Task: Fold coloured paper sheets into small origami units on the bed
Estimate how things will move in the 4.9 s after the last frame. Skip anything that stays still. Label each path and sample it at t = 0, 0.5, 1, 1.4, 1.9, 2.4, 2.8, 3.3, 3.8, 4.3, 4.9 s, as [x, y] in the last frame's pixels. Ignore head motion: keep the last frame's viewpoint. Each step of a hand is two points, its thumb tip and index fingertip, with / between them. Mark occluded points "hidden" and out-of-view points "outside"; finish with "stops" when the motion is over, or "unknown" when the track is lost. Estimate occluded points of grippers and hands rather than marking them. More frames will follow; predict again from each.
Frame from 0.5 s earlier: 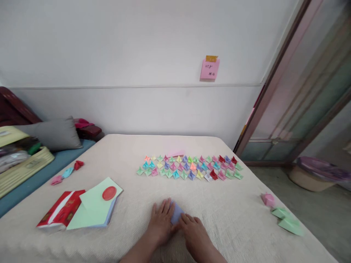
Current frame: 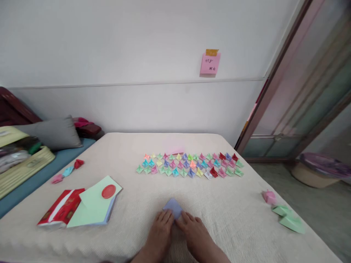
lavender folded origami paper: [173, 207] [174, 210] [174, 209] [173, 211] [177, 207] [182, 198] [183, 205] [187, 207] [186, 212] [179, 196] [179, 196]
left hand: [167, 227]/[176, 217] [165, 213]/[169, 218] [168, 215]/[169, 209] [166, 215]/[165, 207] [171, 206]/[170, 196] [175, 197]/[174, 205] [174, 196]/[173, 206] [179, 203]/[176, 212] [177, 202]/[174, 212] [176, 201]/[176, 195] [173, 202]/[174, 199]
right hand: [189, 230]/[176, 221] [183, 235]/[173, 226] [188, 240]/[174, 221] [183, 214]/[180, 208] [177, 204]/[177, 205] [189, 193]/[191, 200] [186, 196]/[187, 200] [188, 197]/[190, 201] [187, 195]/[189, 204] [187, 198]/[184, 199] [185, 212]/[177, 210]

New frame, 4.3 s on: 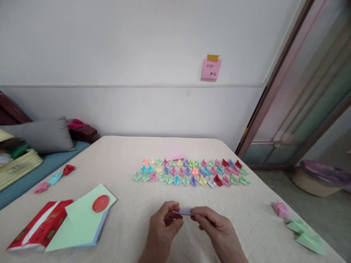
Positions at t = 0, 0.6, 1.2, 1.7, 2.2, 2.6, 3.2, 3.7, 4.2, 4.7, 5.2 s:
lavender folded origami paper: [184, 212] [184, 211] [182, 212] [187, 211] [186, 219] [189, 223] [190, 223] [186, 223] [188, 226] [187, 225] [185, 226]
left hand: [181, 218]/[180, 209] [178, 220]/[179, 215] [176, 219]/[177, 216] [180, 221]/[172, 215] [181, 225]/[175, 202] [182, 226]/[177, 204] [185, 228]/[179, 207] [184, 232]/[184, 210] [186, 232]/[189, 221] [187, 225]/[186, 221] [187, 225]/[187, 222]
right hand: [195, 215]/[191, 215] [193, 233]/[184, 231] [199, 214]/[199, 196] [193, 219]/[194, 200] [199, 225]/[199, 204] [202, 230]/[202, 222] [198, 231]/[198, 227] [194, 228]/[196, 235] [195, 227]/[196, 234] [192, 223]/[194, 223] [189, 224]/[190, 224]

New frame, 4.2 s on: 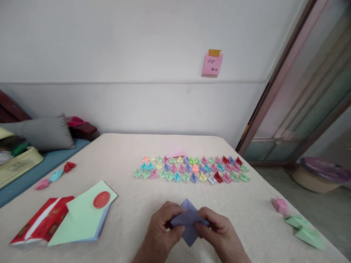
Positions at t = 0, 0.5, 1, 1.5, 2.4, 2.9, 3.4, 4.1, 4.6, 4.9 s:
left hand: [186, 227]/[190, 217] [187, 221]/[186, 217] [187, 220]/[188, 217] [183, 226]/[189, 224] [184, 227]/[194, 228] [184, 228]/[193, 231] [184, 229]/[195, 232] [186, 232]/[199, 231] [186, 234]/[195, 228] [187, 233]/[194, 229]
right hand: [195, 223]/[196, 229] [192, 218]/[194, 219] [189, 220]/[190, 220] [199, 224]/[195, 220] [201, 219]/[198, 212] [204, 218]/[202, 213] [205, 220]/[202, 219] [205, 219]/[205, 219] [199, 217]/[202, 219] [196, 218]/[199, 212]

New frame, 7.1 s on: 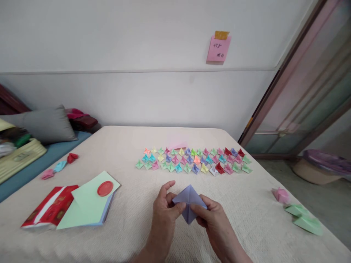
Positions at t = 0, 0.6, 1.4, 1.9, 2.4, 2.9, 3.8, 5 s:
lavender folded origami paper: [190, 203] [192, 204] [187, 202] [186, 198] [187, 200] [188, 202] [182, 207] [190, 217]
left hand: [186, 200]/[175, 182] [185, 199]/[177, 184] [186, 201]/[185, 203] [184, 196]/[185, 205] [186, 198]/[183, 208] [187, 201]/[178, 191] [184, 203]/[179, 206] [193, 214]/[186, 216]
right hand: [191, 204]/[195, 212] [192, 203]/[197, 212] [189, 202]/[190, 208] [192, 198]/[192, 206] [193, 203]/[200, 208] [194, 205]/[199, 199] [194, 210]/[199, 203] [200, 204]/[204, 202]

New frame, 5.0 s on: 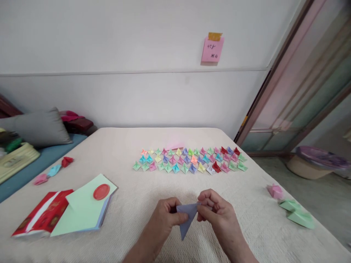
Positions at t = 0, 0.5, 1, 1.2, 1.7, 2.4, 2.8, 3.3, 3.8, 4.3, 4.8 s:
lavender folded origami paper: [186, 218] [184, 218] [187, 222] [180, 207] [176, 198] [177, 195] [178, 197] [177, 203] [181, 208] [181, 209] [184, 209]
left hand: [190, 214]/[183, 216] [188, 214]/[181, 217] [188, 219]/[181, 219] [182, 207]/[177, 211] [177, 200]/[173, 208] [179, 200]/[176, 204] [184, 205]/[183, 200] [187, 207]/[184, 210] [186, 207]/[182, 213] [186, 208]/[183, 214] [182, 204]/[181, 209]
right hand: [197, 204]/[200, 201] [191, 203]/[195, 199] [196, 195]/[196, 198] [192, 196]/[189, 208] [177, 209]/[180, 222] [184, 203]/[187, 213] [188, 204]/[185, 204] [188, 206]/[188, 210] [189, 205]/[191, 216] [187, 208]/[187, 212] [187, 207]/[187, 215]

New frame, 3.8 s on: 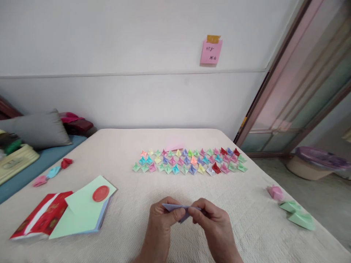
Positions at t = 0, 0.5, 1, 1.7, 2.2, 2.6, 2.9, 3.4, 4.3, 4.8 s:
lavender folded origami paper: [180, 210] [180, 210] [183, 211] [187, 207] [190, 207] [190, 207] [191, 210] [191, 208] [190, 216] [190, 212]
left hand: [186, 209]/[182, 214] [186, 209]/[182, 216] [182, 205]/[180, 211] [190, 213]/[188, 207] [188, 211]/[189, 216] [188, 212]/[190, 216] [189, 211]/[189, 218] [192, 215]/[190, 224] [186, 212]/[189, 213] [187, 210]/[192, 215]
right hand: [188, 206]/[191, 217] [186, 209]/[186, 214] [187, 208]/[187, 217] [192, 202]/[193, 212] [198, 207]/[199, 207] [199, 209]/[200, 211] [197, 211]/[202, 213] [198, 207]/[198, 215] [196, 213]/[201, 221] [194, 209]/[195, 213]

